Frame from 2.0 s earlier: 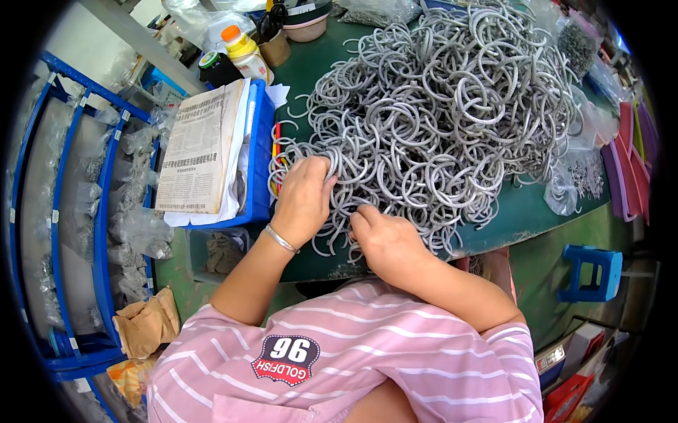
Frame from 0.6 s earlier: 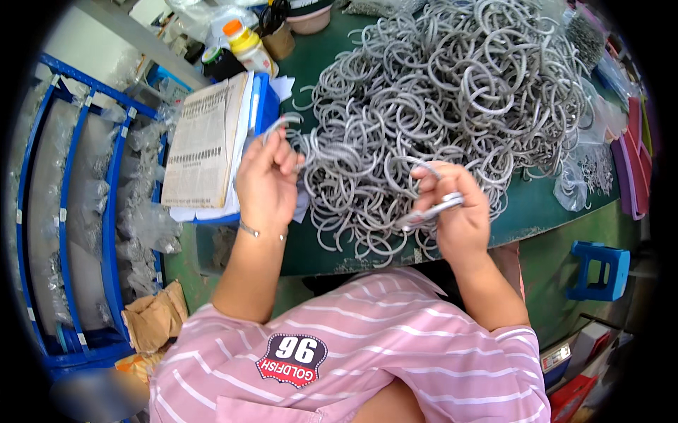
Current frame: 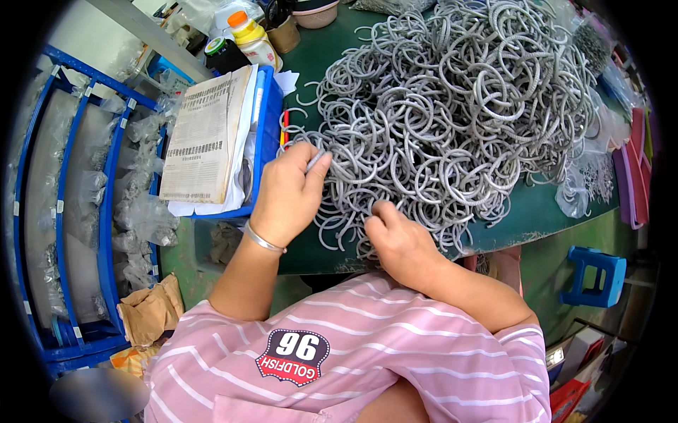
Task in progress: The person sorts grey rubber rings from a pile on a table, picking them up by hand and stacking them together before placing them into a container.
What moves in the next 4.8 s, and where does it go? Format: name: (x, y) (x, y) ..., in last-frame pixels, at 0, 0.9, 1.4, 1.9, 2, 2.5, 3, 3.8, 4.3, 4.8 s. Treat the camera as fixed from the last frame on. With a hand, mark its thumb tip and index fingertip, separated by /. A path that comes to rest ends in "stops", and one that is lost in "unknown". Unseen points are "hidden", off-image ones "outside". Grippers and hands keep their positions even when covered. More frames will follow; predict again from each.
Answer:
small bunch of grey rubber rings: (370, 231) (515, 242) hidden hidden hidden hidden hidden hidden hidden hidden
stacked bunch of grey rubber rings: (314, 157) (289, 176) (281, 180) (292, 189) (295, 190) (289, 207) (277, 198) (287, 197) (298, 207) (274, 204)
pink bag with yellow print: (496, 264) (496, 264) (500, 283) (482, 276) (479, 277) (467, 276) (481, 278) (494, 280) (484, 271) (480, 278)
left hand: (326, 157)/(317, 163) (303, 181)/(293, 176) (291, 188)/(282, 185) (293, 182)/(296, 189) (295, 177)/(302, 184) (274, 194)/(285, 203) (258, 194)/(271, 196) (270, 190)/(282, 192) (283, 195)/(295, 200) (251, 197)/(266, 201)
right hand: (379, 237)/(379, 231) (527, 243)/(527, 234) (481, 251)/(477, 254) (482, 230)/(480, 225) (474, 211)/(471, 206) (453, 184)/(453, 175) (466, 222)/(465, 209) (497, 305)/(488, 303) (489, 274)/(486, 281) (487, 280)/(498, 256)

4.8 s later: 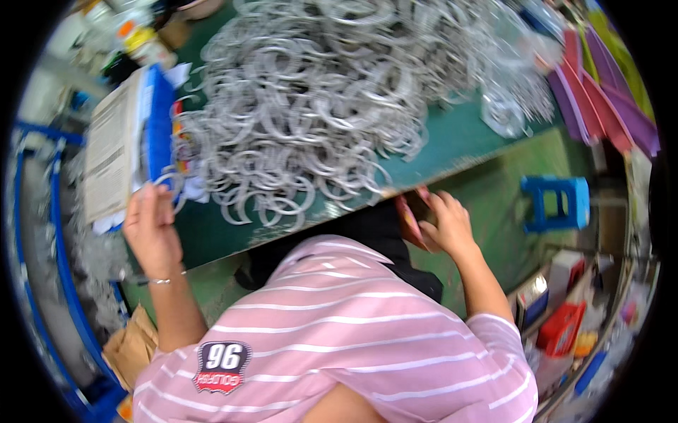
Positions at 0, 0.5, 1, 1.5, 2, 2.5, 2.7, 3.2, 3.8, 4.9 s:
stacked bunch of grey rubber rings: (167, 188) (186, 215) (215, 203) (231, 192) (215, 199) (202, 210) (210, 216) (186, 205) (208, 212) (274, 200)
pink bag with yellow print: (415, 220) (382, 212) stops
left hand: (145, 186)/(160, 187) (190, 216)/(196, 212) (224, 210)/(212, 209) (236, 200)/(226, 196) (221, 201)/(222, 199) (201, 210)/(207, 218) (207, 209)/(214, 215) (171, 210)/(182, 216) (232, 217)/(219, 224) (287, 208)/(271, 207)
right hand: (428, 222)/(433, 195) (286, 221)/(265, 209) (253, 196)/(244, 192) (256, 208)/(251, 205) (245, 193)/(244, 190) (251, 212)/(243, 203) (253, 198)/(242, 193) (264, 200)/(257, 195) (307, 216)/(305, 204) (327, 197)/(318, 193)

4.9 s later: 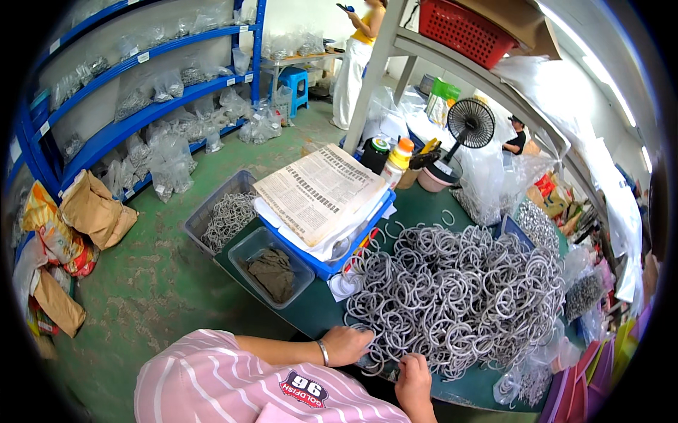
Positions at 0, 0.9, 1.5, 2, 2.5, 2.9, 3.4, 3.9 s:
stacked bunch of grey rubber rings: (368, 341) (371, 336) (365, 331) (369, 340) (360, 337) (352, 324) (365, 321) (369, 318)
left hand: (370, 351)/(362, 342) (370, 348)/(366, 338) (368, 341)/(371, 336) (367, 348)/(365, 346) (364, 342)/(358, 347) (352, 336)/(353, 333) (362, 345)/(363, 332) (369, 321)/(370, 324)
right hand: (401, 366)/(402, 361) (404, 358)/(401, 352) (419, 358)/(418, 350) (402, 362)/(405, 357) (371, 394)/(372, 385) (366, 358)/(371, 346) (397, 403)/(396, 406) (421, 336)/(432, 335)

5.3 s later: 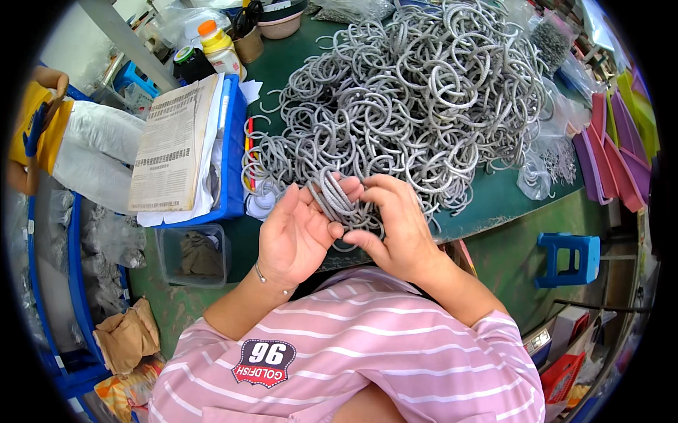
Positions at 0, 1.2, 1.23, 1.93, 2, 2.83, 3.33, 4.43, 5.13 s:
stacked bunch of grey rubber rings: (335, 199) (468, 257) (466, 256) hidden hidden hidden hidden hidden hidden
pink bag with yellow print: (458, 256) (458, 256) (458, 256) (456, 258) (455, 259) (446, 269) stops
left hand: (298, 186)/(338, 173) (331, 235)/(339, 230) (333, 236)/(341, 231) (333, 237)/(339, 234) (331, 236)/(338, 232) (308, 164)/(304, 149) (306, 168)/(287, 142) (327, 161)/(303, 144) (310, 159)/(308, 160)
right hand: (354, 230)/(364, 189) (476, 255)/(476, 236) (476, 255)/(475, 238) (470, 252)/(475, 234) (467, 256)/(471, 238) (331, 180)/(317, 164) (323, 140)/(320, 135) (335, 139)/(331, 134) (343, 156)/(340, 146)

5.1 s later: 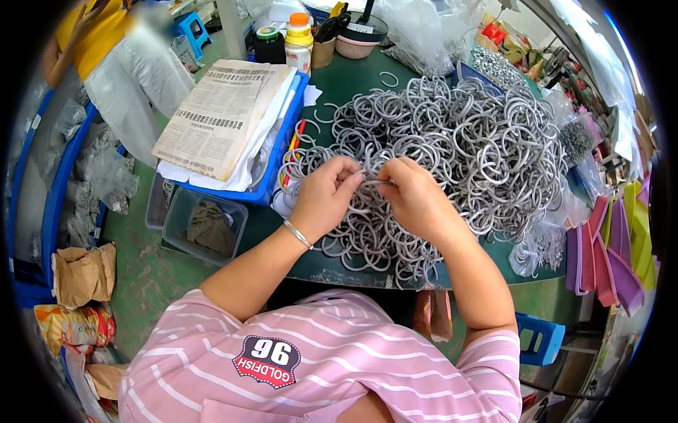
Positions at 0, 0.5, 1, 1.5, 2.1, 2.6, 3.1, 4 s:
bundle of grey rubber rings: (374, 181) (397, 182) (428, 224) (427, 235) (435, 201) (442, 236) (455, 251) (514, 300)
open grey rubber ring: (308, 129) hidden hidden hidden (427, 181) hidden hidden hidden
open grey rubber ring: (325, 112) (325, 112) (325, 112) (325, 112) (325, 112) (344, 111) (377, 88) hidden
left hand: (355, 180)/(352, 180) (345, 99)/(342, 98) (316, 127)/(318, 123) (313, 124)/(313, 119) (413, 174)/(413, 166) (326, 123)/(328, 120) (366, 87)/(368, 83) (381, 95)/(383, 89)
right hand: (387, 188)/(389, 180) (396, 188)/(398, 175) (436, 222)/(437, 217) (432, 236)/(432, 229) (432, 202)/(448, 179) (446, 236)/(452, 231) (457, 218)/(457, 189) (526, 296)/(514, 299)

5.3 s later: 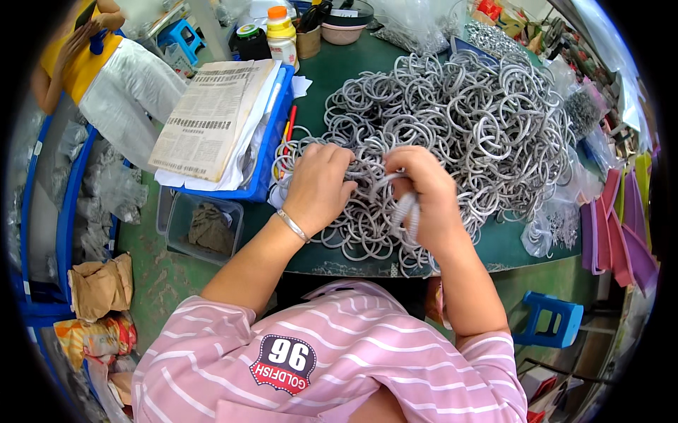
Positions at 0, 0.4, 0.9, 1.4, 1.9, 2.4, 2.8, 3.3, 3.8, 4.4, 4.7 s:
bundle of grey rubber rings: (404, 207) (377, 179) (398, 155) (379, 197) (387, 186) (401, 178) (458, 233) (443, 245) (443, 249) (427, 261) (429, 261)
left hand: (350, 181)/(350, 161) (363, 188)/(365, 178) (368, 172)/(352, 133) (359, 188)/(354, 178) (379, 168)/(375, 154) (379, 169)/(366, 162) (370, 178)/(360, 170) (371, 153)/(357, 149) outside/(268, 27) (368, 168)/(368, 162) (354, 139)/(352, 134)
right hand: (398, 180)/(394, 166) (395, 190)/(392, 179) (410, 160)/(411, 149) (386, 192)/(381, 179) (394, 176)/(396, 163) (403, 164)/(403, 157) (456, 201)/(467, 214) (432, 218)/(444, 218) (434, 222)/(443, 223) (408, 238)/(430, 242) (410, 241)/(432, 245)

